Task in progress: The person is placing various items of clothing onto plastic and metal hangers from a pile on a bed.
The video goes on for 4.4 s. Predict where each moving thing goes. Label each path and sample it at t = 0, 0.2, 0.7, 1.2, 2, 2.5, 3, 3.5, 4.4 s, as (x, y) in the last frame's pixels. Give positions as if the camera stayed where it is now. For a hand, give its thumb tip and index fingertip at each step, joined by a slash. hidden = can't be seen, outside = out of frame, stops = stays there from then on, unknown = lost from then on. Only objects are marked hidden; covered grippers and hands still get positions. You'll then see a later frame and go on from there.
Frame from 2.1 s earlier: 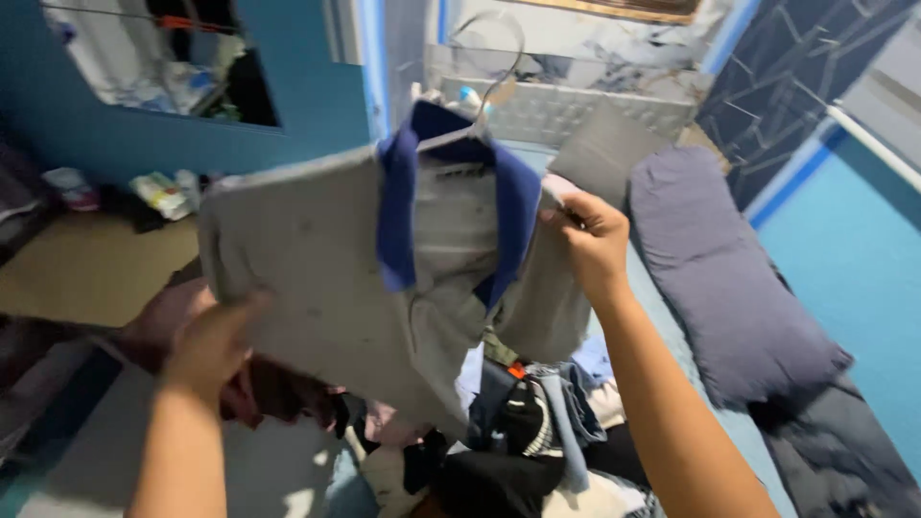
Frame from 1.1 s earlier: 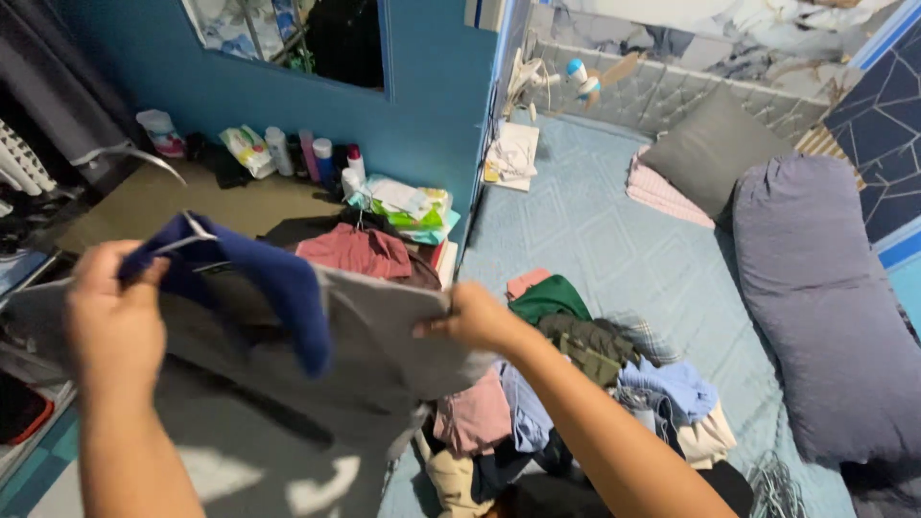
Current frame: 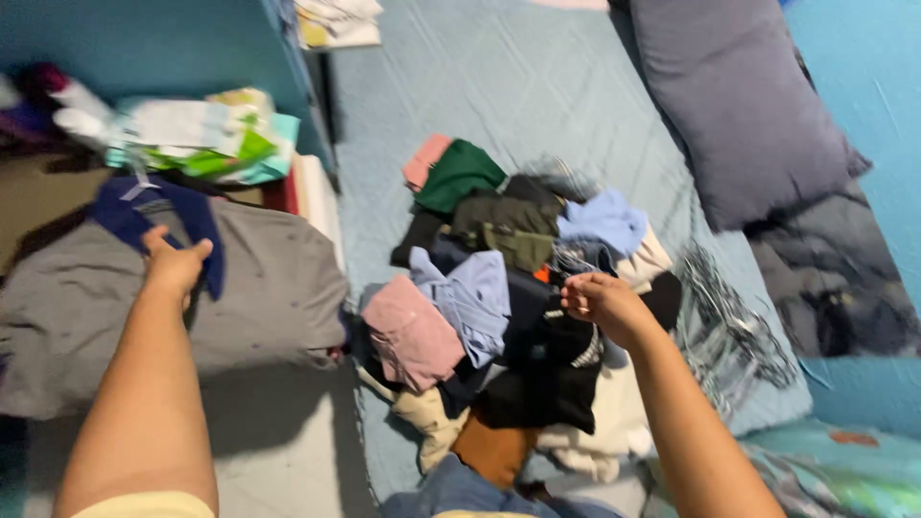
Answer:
gray polo shirt with navy collar: (180, 295) (184, 297) (234, 296) stops
white wire hanger: (141, 187) (197, 199) stops
light blue elastic-neck top: (472, 299) (472, 299) (464, 305) (475, 297) (615, 330) (586, 331) (568, 326) (561, 326) (580, 335)
black wire hanger: hidden hidden hidden hidden hidden hidden hidden (766, 361) (876, 397)
left hand: (208, 245)/(156, 230) (273, 273)/(228, 247) (436, 356)/(437, 345) (483, 359)/(468, 348) (663, 383)/(664, 368) (610, 367)/(632, 340) (596, 350)/(617, 323) (560, 332)/(549, 329) (563, 299)/(566, 276)
right hand: (577, 283)/(569, 284) (570, 306)/(561, 302) (487, 339)/(482, 333) (564, 323)/(552, 325) (745, 379)/(736, 368) (721, 382)/(713, 377) (690, 367)/(686, 365) (776, 390)/(776, 380) outside

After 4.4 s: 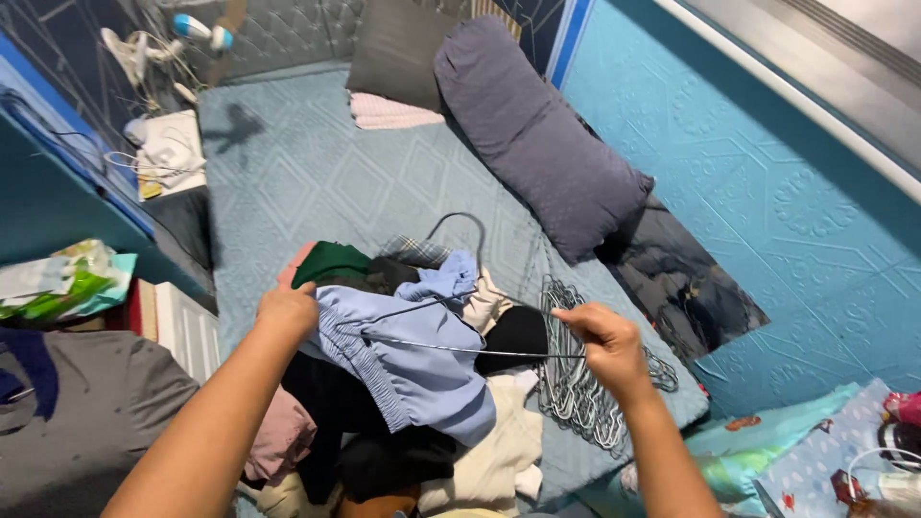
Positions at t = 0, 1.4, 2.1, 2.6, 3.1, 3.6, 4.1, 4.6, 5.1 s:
light blue elastic-neck top: (403, 360) (280, 310) (248, 321) (285, 321) (295, 298) (305, 310) (302, 305) (269, 338) (250, 341)
black wire hanger: (475, 309) (352, 227) (258, 249) (2, 302) (86, 298) (188, 220) (56, 258) (111, 290) outside
left hand: (301, 318)/(309, 300) (238, 240)/(232, 232) (78, 273)/(82, 271) (113, 306)/(112, 297) (155, 281)/(160, 267) (15, 306)/(44, 277) (172, 274)/(175, 239) (148, 294)/(156, 275) (80, 298)/(73, 276)
right hand: (592, 340)/(558, 312) (488, 227)/(481, 218) (395, 289)/(395, 272) (372, 173)/(373, 184) (317, 232)/(306, 217) (362, 177)/(338, 163) (360, 193)/(363, 147) (369, 219)/(380, 201) (326, 261)/(344, 261)

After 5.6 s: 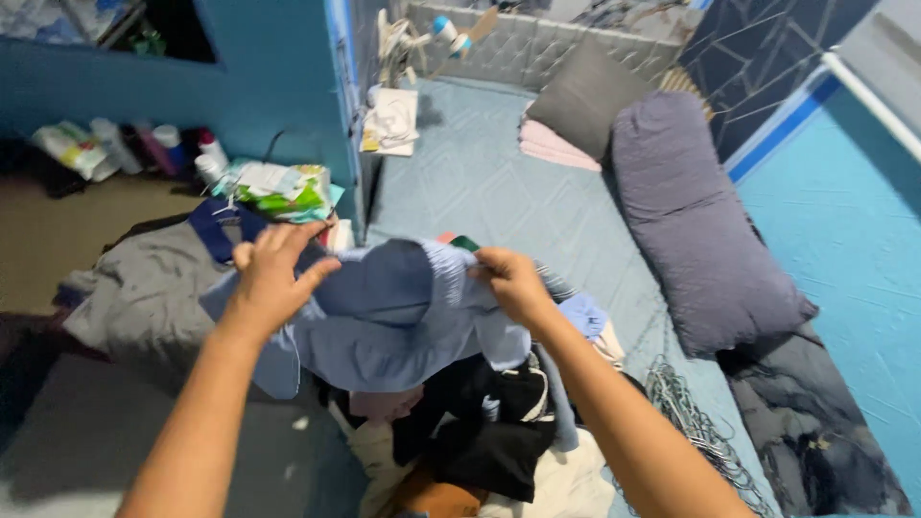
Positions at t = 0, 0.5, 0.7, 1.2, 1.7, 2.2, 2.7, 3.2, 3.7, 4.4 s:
light blue elastic-neck top: (381, 317) (213, 365) (208, 337) (219, 330) (228, 319) stops
black wire hanger: (281, 216) (168, 201) (175, 183) (224, 173) (260, 221) stops
pink collared shirt: (386, 403) (386, 403) (386, 403) (386, 403) (383, 358) (402, 328) (457, 347) (514, 380) (552, 387) (537, 368)
left hand: (332, 273)/(321, 229) (173, 210)/(168, 205) (168, 196)/(164, 196) (250, 215)/(231, 191) (371, 359)/(375, 371) (446, 355)/(460, 347) (442, 343)/(451, 350) (485, 336)/(495, 343) (601, 350)/(606, 345) (545, 395)/(543, 388)
right hand: (495, 283)/(473, 260) (327, 283)/(328, 271) (361, 273)/(364, 261) (481, 311)/(483, 308) (480, 347)/(479, 345) (461, 319)/(461, 320) (498, 341)/(494, 332) (602, 408)/(598, 399) (644, 454)/(640, 445) (650, 436)/(649, 432)

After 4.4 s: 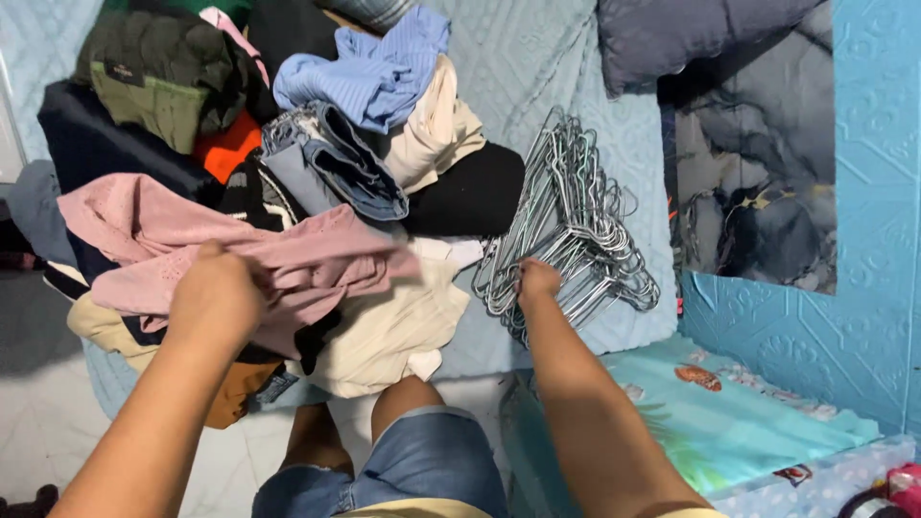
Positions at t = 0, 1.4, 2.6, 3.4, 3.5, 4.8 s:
pink collared shirt: (230, 259) outside outside outside outside outside
dark wire hanger: (540, 252) outside outside hidden hidden hidden
left hand: (263, 295)/(268, 279) outside unknown
right hand: (522, 264)/(525, 258) outside (147, 26)/(142, 31) unknown

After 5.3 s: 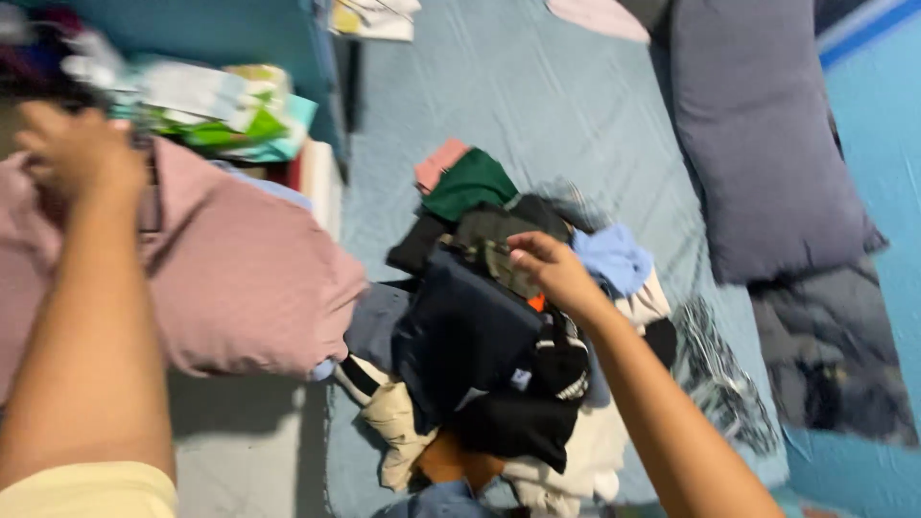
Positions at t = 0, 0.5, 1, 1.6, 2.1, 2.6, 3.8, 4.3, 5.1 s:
pink collared shirt: (202, 273) (238, 286) (234, 267) stops
dark wire hanger: (137, 158) hidden hidden hidden hidden hidden (217, 198) stops
black garment: (515, 427) (515, 427) (513, 419) (593, 384) (679, 429) (675, 429) (643, 459) (700, 493) (715, 472)
left hand: (123, 127)/(92, 125) (215, 178)/(178, 168) (403, 293)/(385, 261) (549, 345)/(548, 353) (672, 515)/(692, 500) (646, 405)/(656, 424) (594, 433)/(546, 387) (657, 405)/(654, 383) (669, 396)/(692, 376)
right hand: (513, 257)/(506, 246) (520, 362)/(530, 375) (547, 409)/(535, 398) (652, 444)/(645, 437) (727, 412)/(718, 397) (751, 441)/(740, 417) (743, 465)/(729, 447) (814, 481)/(803, 476) (834, 423)/(816, 407)

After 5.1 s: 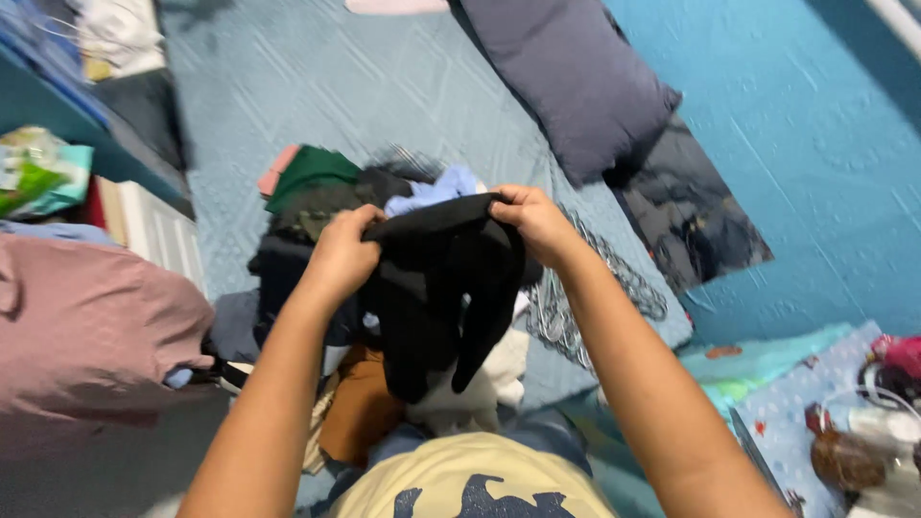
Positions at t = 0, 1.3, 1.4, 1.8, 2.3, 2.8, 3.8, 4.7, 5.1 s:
black garment: (439, 288) (481, 281) (484, 280) (480, 283) (450, 289) (399, 305) (325, 284) (312, 293) (323, 307)
silver metal hanger: hidden (551, 287) (554, 285) (575, 260) (564, 215) (528, 201) (421, 205) (474, 218) (381, 241)
left hand: (366, 242)/(374, 219) (460, 283)/(468, 268) (463, 283)/(471, 266) (466, 279)/(466, 269) (376, 288)/(383, 257) (306, 243)/(306, 179) (290, 200)/(307, 107) (195, 198)/(222, 170) (258, 202)/(288, 176)
right hand: (492, 207)/(479, 203) (545, 265)/(547, 269) (546, 265)/(547, 268) (572, 233)/(576, 224) (578, 193)/(564, 184) (531, 161)/(511, 146) (419, 160)/(404, 149) (452, 170)/(443, 161) (355, 203)/(358, 190)

